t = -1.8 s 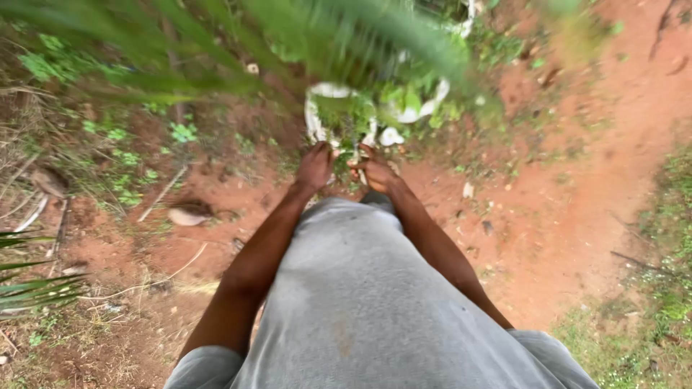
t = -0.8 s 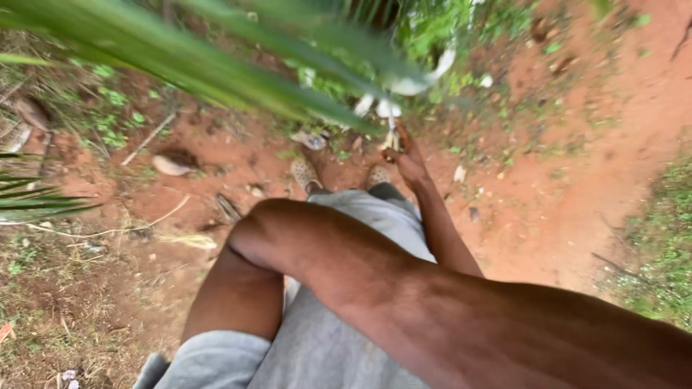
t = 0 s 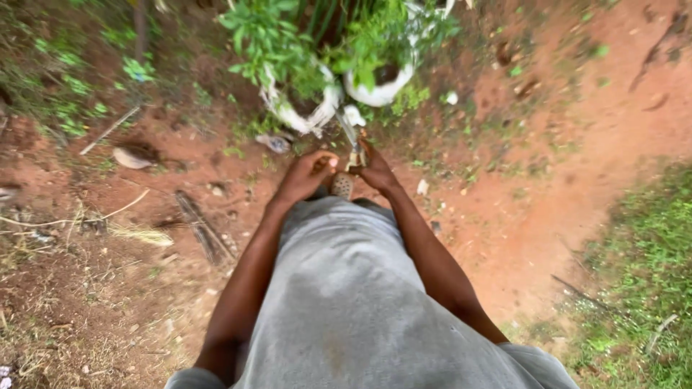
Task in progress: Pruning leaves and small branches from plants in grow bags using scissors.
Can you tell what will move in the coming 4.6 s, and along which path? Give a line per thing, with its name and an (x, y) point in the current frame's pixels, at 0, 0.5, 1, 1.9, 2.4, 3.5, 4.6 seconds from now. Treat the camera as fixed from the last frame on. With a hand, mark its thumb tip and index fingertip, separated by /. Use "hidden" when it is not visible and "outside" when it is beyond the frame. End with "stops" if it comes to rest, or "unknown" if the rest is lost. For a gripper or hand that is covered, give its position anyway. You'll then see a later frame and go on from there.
scissors with cream handles: (354, 149) (343, 142) (335, 136) (319, 128) (320, 132) (312, 144) (297, 133)
left hand: (333, 164)/(337, 158) (329, 161)/(329, 158) (325, 166)/(325, 161) (298, 129)/(297, 123) (291, 135)/(290, 129) (266, 118)/(260, 106) (270, 107)/(263, 102)
right hand: (348, 170)/(359, 136) (343, 171)/(351, 136) (342, 164)/(339, 131) (317, 147)/(324, 125) (317, 153)/(321, 128) (324, 163)/(309, 143) (307, 154)/(297, 128)

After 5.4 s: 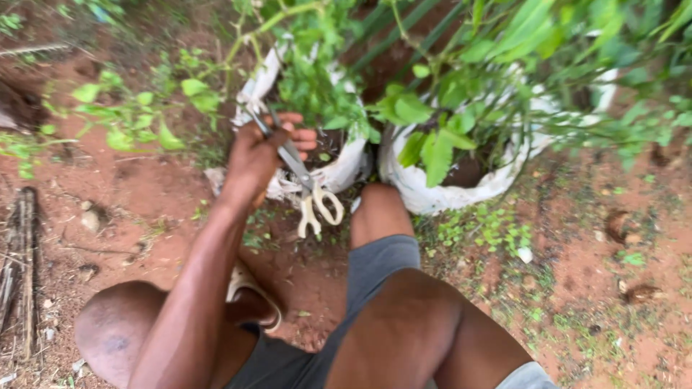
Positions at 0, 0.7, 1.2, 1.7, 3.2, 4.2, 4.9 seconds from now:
scissors with cream handles: (304, 178) (304, 182) (323, 203) (403, 221) (452, 189) (372, 233) (355, 213)
left hand: (285, 125)/(299, 117) (288, 130)/(303, 125) (313, 148)/(324, 144) (375, 152)/(363, 122) (366, 141)/(363, 118) (326, 178)/(338, 175) (283, 156)/(296, 148)
right hand: (338, 262)/(334, 241) (323, 245)/(329, 227) (334, 243)/(342, 206) (402, 267)/(413, 217) (490, 252)/(477, 189) (371, 282)/(362, 240) (352, 253)/(353, 211)

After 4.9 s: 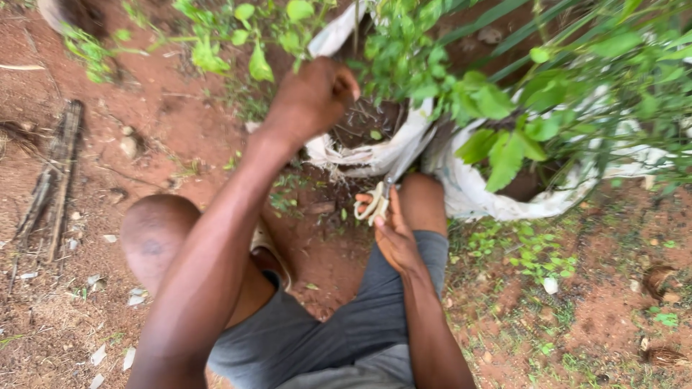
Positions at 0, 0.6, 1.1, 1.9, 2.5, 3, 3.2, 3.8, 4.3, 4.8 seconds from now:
scissors with cream handles: (388, 182) (412, 171) (410, 168) (412, 165) (412, 143) (387, 134) (386, 138) (380, 137) (379, 134) (380, 143)
left hand: (341, 97)/(355, 94) (375, 199)/(377, 194) (384, 200)/(388, 199) (365, 204)/(370, 200) (396, 108)/(397, 111) (369, 65)/(393, 60) (377, 58)/(390, 56) (385, 67)/(392, 66) (390, 69)/(386, 70) (381, 84)/(367, 73)
right hand: (378, 218)/(386, 181) (390, 214)/(412, 173) (384, 211)/(407, 175) (385, 203)/(410, 169) (385, 173)/(416, 137) (368, 177)/(381, 134) (366, 184)/(377, 139) (360, 190)/(370, 144) (359, 186)/(367, 141) (364, 190)/(373, 143)

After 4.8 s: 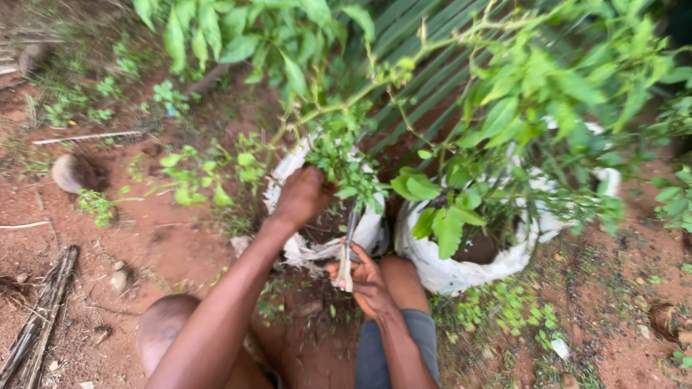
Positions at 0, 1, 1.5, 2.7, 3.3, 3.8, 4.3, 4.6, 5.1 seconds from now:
left hand: (336, 195)/(324, 189) (337, 185)/(334, 181) (331, 186)/(339, 180) (341, 199)/(349, 188) stops
right hand: (341, 286)/(343, 241) (351, 284)/(362, 240) (351, 279)/(363, 241) stops

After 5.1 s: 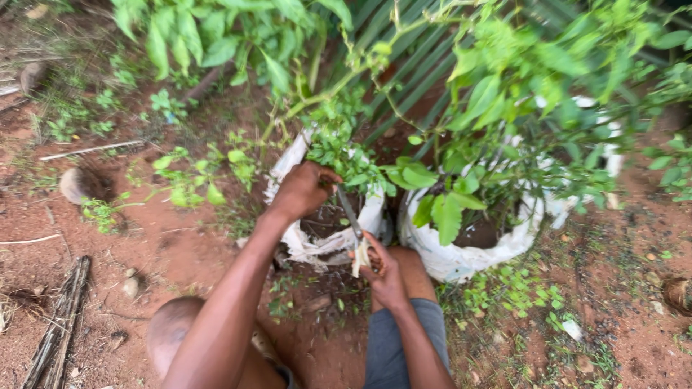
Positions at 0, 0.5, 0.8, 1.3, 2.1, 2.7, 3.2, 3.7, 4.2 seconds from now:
scissors with cream handles: (357, 229) (360, 227) (370, 225) (367, 230) (357, 239) (351, 245) (362, 244) (363, 251) (356, 248)
left hand: (331, 192)/(341, 185) (329, 194)/(341, 184) (330, 188)/(341, 180) (326, 169)/(333, 177) (326, 188)/(335, 172) (332, 184)/(336, 171) (331, 188)/(337, 174) (335, 180)/(333, 172) (332, 179)/(335, 173)
right hand: (358, 268)/(365, 230) (359, 266)/(366, 231) (359, 263)/(373, 229) (355, 269)/(371, 229) (361, 281)/(358, 237) (363, 291)/(348, 248) (388, 286)/(361, 248) (400, 291)/(355, 261) (393, 287)/(350, 260)

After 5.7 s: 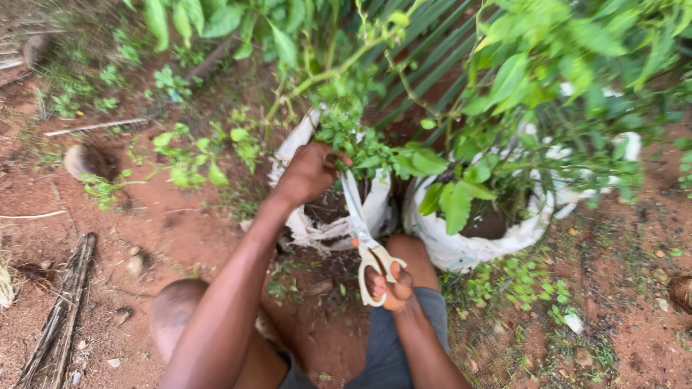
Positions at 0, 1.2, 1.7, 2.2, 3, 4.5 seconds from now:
left hand: (328, 177)/(347, 166) (327, 178)/(348, 162) (328, 177)/(347, 162) (326, 177)/(343, 162) (326, 173)/(344, 164) (344, 139)/(343, 133)
right hand: (401, 267)/(354, 245) (401, 267)/(355, 244) (398, 269)/(354, 244) (392, 280)/(350, 249) (347, 268)/(355, 231) (350, 293)/(345, 243)

